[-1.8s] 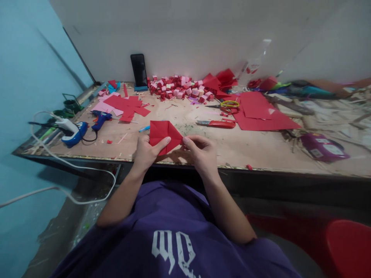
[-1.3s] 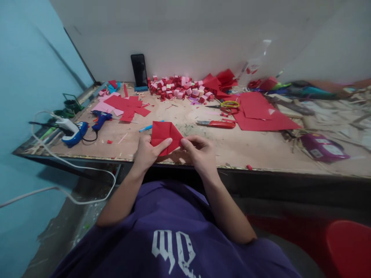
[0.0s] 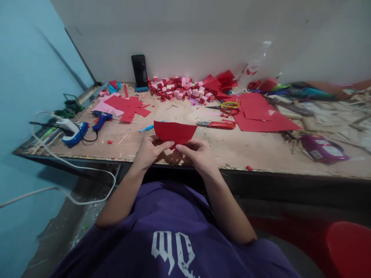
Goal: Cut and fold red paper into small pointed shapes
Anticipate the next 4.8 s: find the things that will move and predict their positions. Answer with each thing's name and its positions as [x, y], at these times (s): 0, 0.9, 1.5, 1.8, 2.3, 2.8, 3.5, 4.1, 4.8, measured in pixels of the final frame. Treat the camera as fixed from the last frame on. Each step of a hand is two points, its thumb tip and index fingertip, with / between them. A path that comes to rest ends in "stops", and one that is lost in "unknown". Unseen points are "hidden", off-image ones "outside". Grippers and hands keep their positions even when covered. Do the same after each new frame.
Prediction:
folded red paper: [174, 134] [176, 131] [177, 133] [175, 134] [173, 135] [171, 134] [166, 130] [166, 130] [171, 132]
left hand: [177, 142]/[173, 140] [174, 140]/[170, 143] [178, 145]/[177, 143] [180, 146]/[176, 143] [178, 143]/[175, 141] [176, 141]/[172, 143] [170, 135]/[168, 139] [170, 135]/[166, 140] [175, 140]/[171, 145]
right hand: [175, 147]/[175, 147] [197, 131]/[181, 133] [182, 139]/[179, 137] [178, 142]/[177, 141] [174, 146]/[173, 143] [180, 140]/[178, 144] [179, 140]/[177, 149] stops

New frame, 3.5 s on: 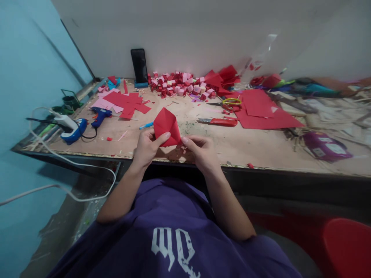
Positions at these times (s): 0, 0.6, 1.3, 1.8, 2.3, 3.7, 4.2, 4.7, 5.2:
folded red paper: [167, 127] [167, 127] [172, 129] [173, 130] [176, 133] [173, 130] [169, 125] [170, 128] [176, 132]
left hand: [171, 132]/[169, 136] [171, 132]/[167, 138] [176, 137]/[172, 142] [175, 137]/[172, 142] [177, 141]/[175, 143] [175, 137]/[172, 141] [171, 132]/[168, 141] stops
right hand: [181, 137]/[178, 146] [177, 139]/[180, 148] [178, 138]/[179, 147] [177, 139]/[177, 143] [181, 137]/[180, 144] [179, 138]/[177, 143] [174, 142]/[174, 147] [175, 143]/[175, 151] [178, 141]/[177, 144]

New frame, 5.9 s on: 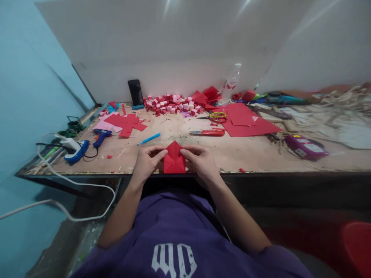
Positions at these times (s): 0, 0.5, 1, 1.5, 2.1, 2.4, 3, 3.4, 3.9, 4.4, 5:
folded red paper: [174, 158] [173, 159] [173, 160] [173, 162] [170, 165] [169, 164] [169, 162] [171, 160] [172, 160] [173, 163] [170, 158]
left hand: [169, 150]/[168, 150] [170, 152]/[170, 151] [168, 152]/[169, 148] [166, 152]/[168, 153] [171, 154]/[171, 148] [168, 150]/[168, 153] [170, 152]/[170, 153] [172, 153]/[171, 154] [174, 156]/[172, 156] [175, 161]/[175, 161] [171, 156]/[170, 157]
right hand: [179, 149]/[178, 149] [177, 150]/[176, 150] [178, 151]/[176, 148] [179, 152]/[176, 150] [170, 156]/[168, 155] [170, 157]/[169, 158] [171, 156]/[171, 159] [172, 153]/[173, 156] [172, 153]/[173, 157] [174, 152]/[174, 155] [174, 150]/[173, 154]

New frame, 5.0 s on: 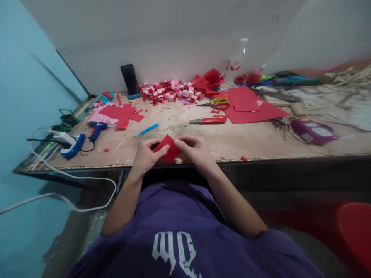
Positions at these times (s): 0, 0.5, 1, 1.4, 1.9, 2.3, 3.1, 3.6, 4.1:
left hand: [170, 146]/[169, 147] [168, 142]/[167, 143] [166, 139]/[164, 141] [166, 139]/[165, 141] [166, 140]/[165, 142] [166, 139]/[165, 142] [169, 143]/[167, 144] [171, 146]/[169, 145] [166, 141]/[165, 146]

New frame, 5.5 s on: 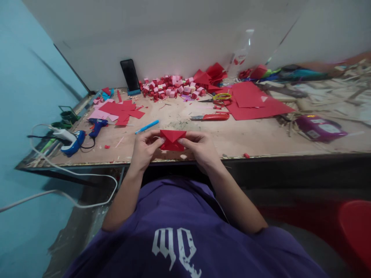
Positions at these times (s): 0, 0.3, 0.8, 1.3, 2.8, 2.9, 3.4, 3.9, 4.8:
folded red paper: [173, 141] [171, 142] [169, 147] [172, 142] [166, 149] [166, 148] [166, 145] [170, 138] [173, 141]
left hand: [167, 138]/[166, 134] [165, 142]/[166, 133] [171, 145]/[168, 143] [169, 140]/[162, 139] [170, 143]/[165, 143] [169, 142]/[164, 143] [168, 139]/[164, 139] [172, 139]/[166, 137] [170, 140]/[168, 137]
right hand: [177, 139]/[173, 137] [177, 141]/[172, 138] [174, 144]/[169, 140] [176, 137]/[180, 137] [172, 146]/[167, 142] [172, 146]/[166, 141] [172, 144]/[168, 135] [176, 136]/[178, 135] [178, 141]/[173, 136]

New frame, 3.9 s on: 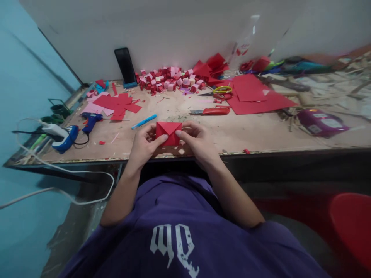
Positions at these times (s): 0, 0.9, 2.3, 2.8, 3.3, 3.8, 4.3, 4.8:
folded red paper: [169, 133] [172, 136] [169, 136] [170, 135] [169, 135] [172, 142] [167, 143] [169, 132]
left hand: [171, 135]/[164, 132] [168, 135]/[167, 132] [175, 145]/[169, 124] [168, 128]/[166, 137] [166, 128]/[162, 137] [171, 135]/[170, 142] [166, 131]/[166, 139] [170, 131]/[165, 139]
right hand: [175, 131]/[177, 130] [177, 136]/[172, 131] [175, 132]/[172, 128] [175, 131]/[175, 132] [174, 131]/[174, 138] [170, 135]/[171, 141] [167, 140]/[168, 145] [168, 140]/[169, 143]

